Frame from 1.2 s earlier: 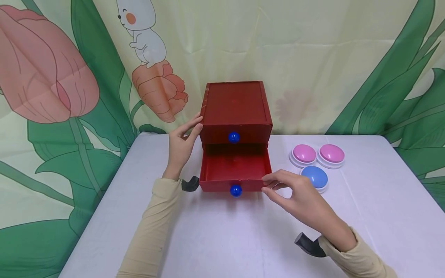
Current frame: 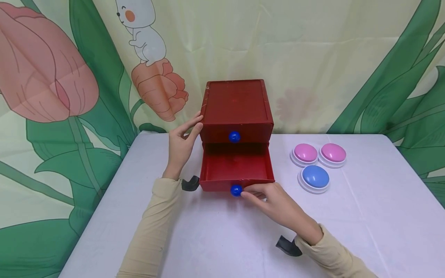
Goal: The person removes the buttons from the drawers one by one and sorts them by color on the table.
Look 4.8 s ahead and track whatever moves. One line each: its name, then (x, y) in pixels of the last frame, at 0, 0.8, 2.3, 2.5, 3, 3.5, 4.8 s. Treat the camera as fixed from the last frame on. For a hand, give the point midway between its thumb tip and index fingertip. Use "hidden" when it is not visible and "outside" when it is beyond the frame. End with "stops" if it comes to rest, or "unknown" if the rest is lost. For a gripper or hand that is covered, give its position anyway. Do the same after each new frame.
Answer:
red drawer with blue knob: (237, 175) (237, 174) (236, 170) (237, 170) (236, 166) (235, 162) (235, 154)
right hand: (244, 197) (238, 198) (237, 189) (237, 189) (236, 183) (236, 177) (236, 162)

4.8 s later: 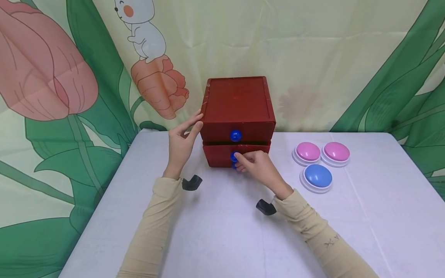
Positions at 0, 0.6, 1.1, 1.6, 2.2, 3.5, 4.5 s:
right hand: (237, 161) (237, 157) (237, 156) (242, 160) (243, 165) (238, 171) (237, 182)

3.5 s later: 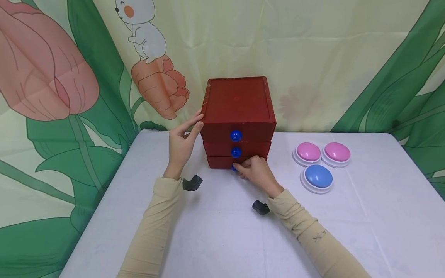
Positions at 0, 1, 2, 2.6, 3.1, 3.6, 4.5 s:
red drawer with blue knob: (236, 163) (236, 170) (237, 175) (236, 179) (237, 181) stops
right hand: (238, 171) (237, 182) (237, 190) (238, 196) (238, 202) (237, 204) (242, 203)

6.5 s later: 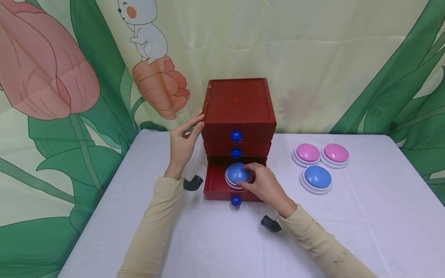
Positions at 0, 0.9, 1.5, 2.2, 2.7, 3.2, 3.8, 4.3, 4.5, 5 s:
blue button with white base: (238, 175) (238, 175) (239, 175) (246, 173) (255, 170) (266, 169) (285, 164) (302, 161) (308, 162) (321, 163)
right hand: (242, 177) (238, 175) (238, 175) (246, 173) (256, 170) (269, 169) (288, 164) (305, 161) (312, 162) (326, 163)

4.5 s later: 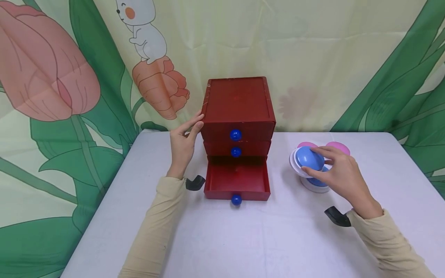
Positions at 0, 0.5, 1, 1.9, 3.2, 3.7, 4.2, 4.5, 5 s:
blue button with white base: (307, 161) (321, 161) (331, 164) (350, 171) (349, 178) stops
right hand: (312, 160) (326, 162) (337, 162) (354, 168) (350, 169) (339, 163) (316, 162) (302, 167) (284, 176)

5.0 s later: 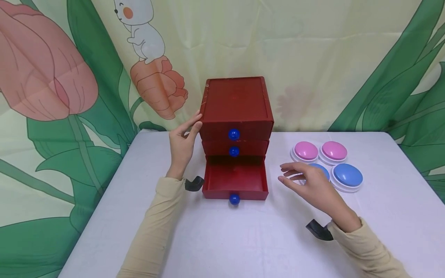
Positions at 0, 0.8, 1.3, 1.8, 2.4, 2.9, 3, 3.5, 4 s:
right hand: (282, 175) (262, 185) (251, 197) (243, 206) (240, 204) (238, 204) (238, 203) stops

